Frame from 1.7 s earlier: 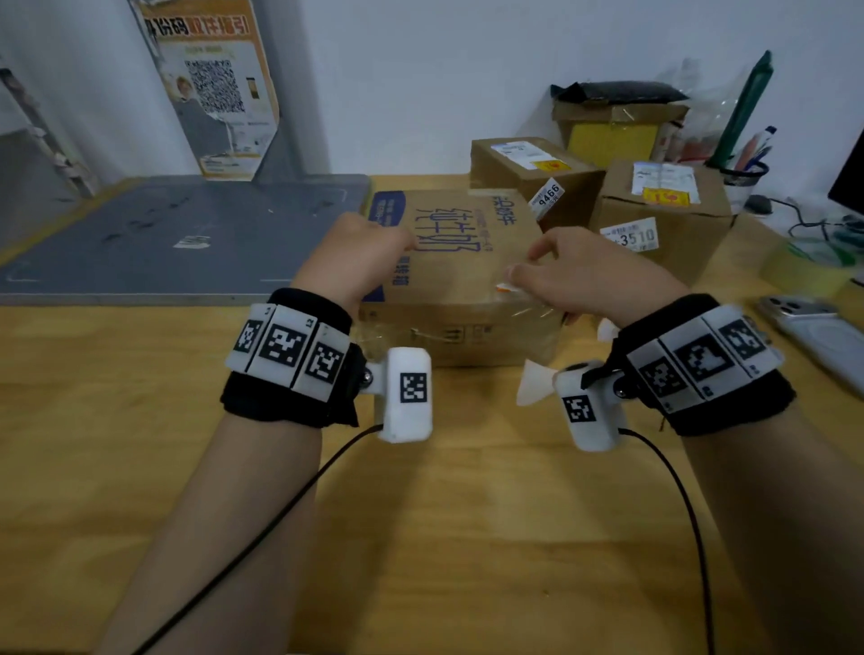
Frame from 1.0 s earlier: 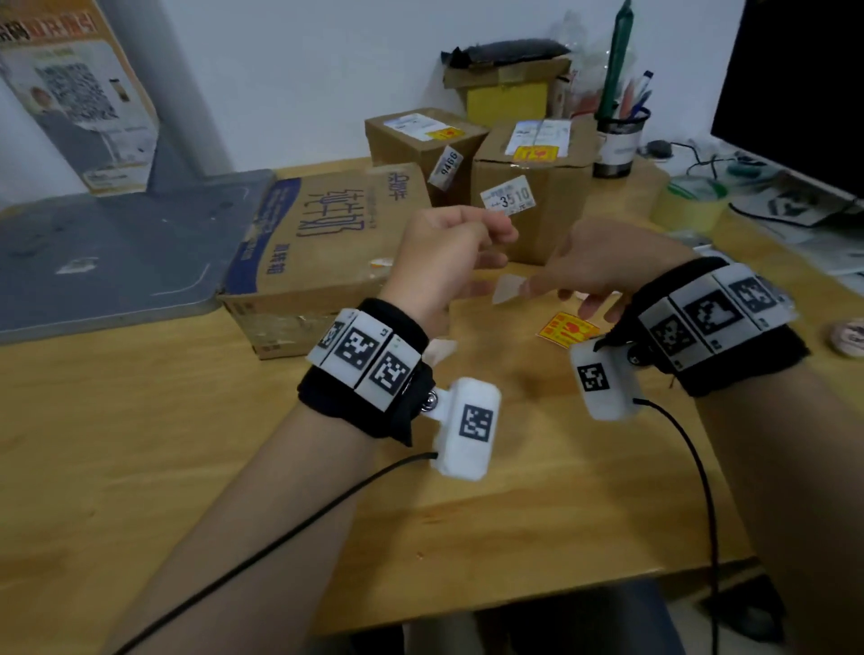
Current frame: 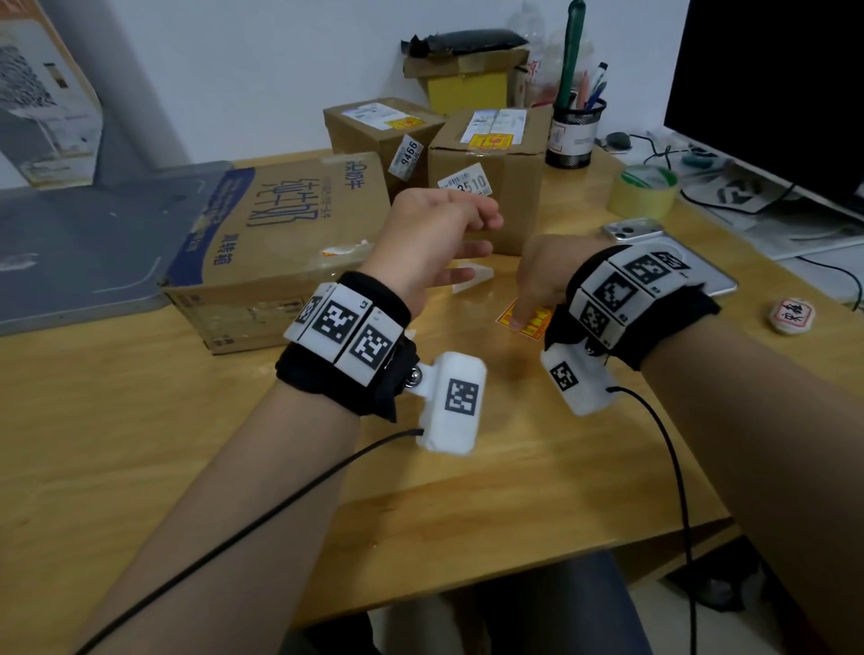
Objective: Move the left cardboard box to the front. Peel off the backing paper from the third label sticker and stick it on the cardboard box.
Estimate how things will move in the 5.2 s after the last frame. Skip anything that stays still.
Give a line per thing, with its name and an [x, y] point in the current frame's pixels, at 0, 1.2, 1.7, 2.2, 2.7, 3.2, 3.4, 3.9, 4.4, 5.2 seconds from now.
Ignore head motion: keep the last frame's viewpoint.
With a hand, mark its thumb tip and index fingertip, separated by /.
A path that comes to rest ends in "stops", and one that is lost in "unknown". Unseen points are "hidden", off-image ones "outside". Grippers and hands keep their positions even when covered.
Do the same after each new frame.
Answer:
yellow and red fragile sticker: [525, 319] [538, 340] [524, 325] [406, 162] [348, 143] [356, 153] [358, 150] [360, 153] [359, 152] [349, 143]
left hand: [471, 224]/[502, 209] [459, 220]/[487, 207] [460, 215]/[488, 201] [369, 128]/[377, 157] [318, 107]/[327, 133] [323, 112]/[331, 144] [324, 117]/[334, 147] [325, 115]/[334, 143] [335, 129]/[346, 152] [329, 127]/[329, 160]
right hand: [509, 326]/[534, 301] [503, 341]/[528, 317] [503, 343]/[536, 325] [373, 173]/[393, 160] [370, 131]/[370, 143] [374, 135]/[370, 149] [375, 134]/[371, 147] [378, 134]/[368, 147] [371, 131]/[368, 144] [353, 122]/[367, 145]

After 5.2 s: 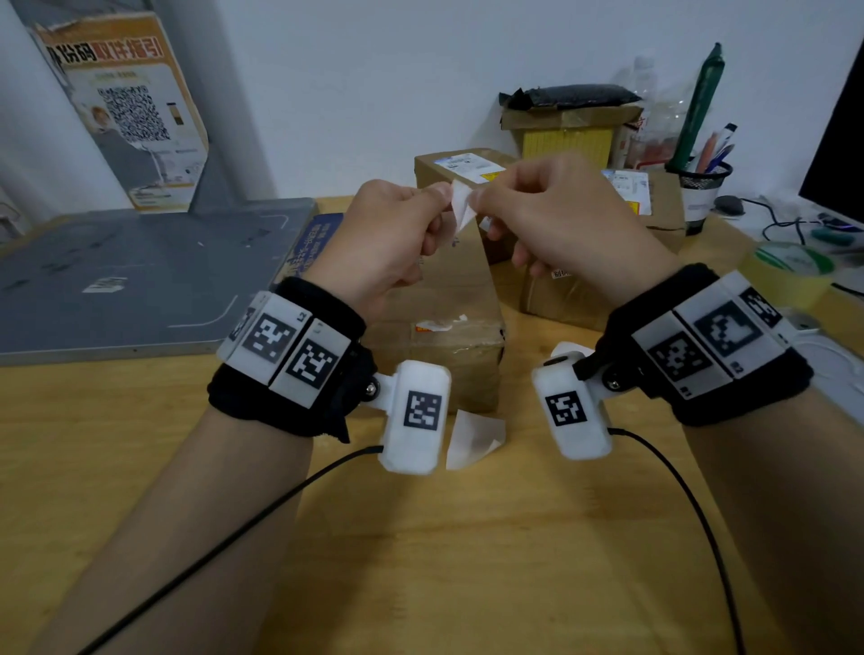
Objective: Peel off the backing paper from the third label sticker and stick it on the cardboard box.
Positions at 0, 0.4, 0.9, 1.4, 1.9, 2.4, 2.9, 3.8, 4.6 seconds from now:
yellow and red fragile sticker: [464, 208] [523, 179] [498, 189] [479, 224] [442, 208] [441, 259] [444, 304] [442, 309] [440, 314]
white sticker backing paper: [456, 205] [421, 223] [529, 413] stops
left hand: [441, 188]/[440, 227] [404, 194]/[409, 210] [481, 244]/[497, 267] [479, 212]/[474, 222] [422, 182]/[412, 212] [425, 235]/[388, 252] [441, 301]/[407, 298] [440, 312]/[401, 305] [410, 225]/[423, 244]
right hand: [472, 185]/[480, 210] [571, 184]/[543, 156] [526, 145]/[513, 166] [481, 160]/[489, 208] [465, 201]/[465, 242] [455, 248]/[464, 268] [451, 289]/[475, 301] [444, 307]/[478, 303] [422, 249]/[419, 308]

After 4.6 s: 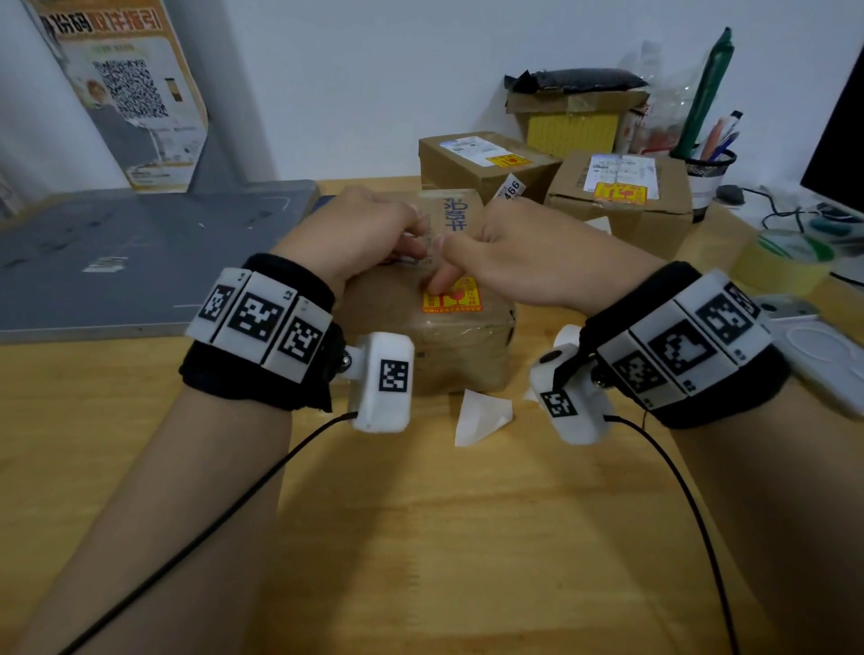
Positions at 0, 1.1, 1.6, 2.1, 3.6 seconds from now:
left hand: [421, 205]/[434, 225] [419, 231]/[432, 240] [429, 230]/[435, 246] [430, 229]/[438, 252] [423, 323]/[440, 275]
right hand: [436, 228]/[430, 288] [441, 248]/[475, 282] [445, 250]/[476, 298] [454, 254]/[499, 272] [475, 309]/[465, 306]

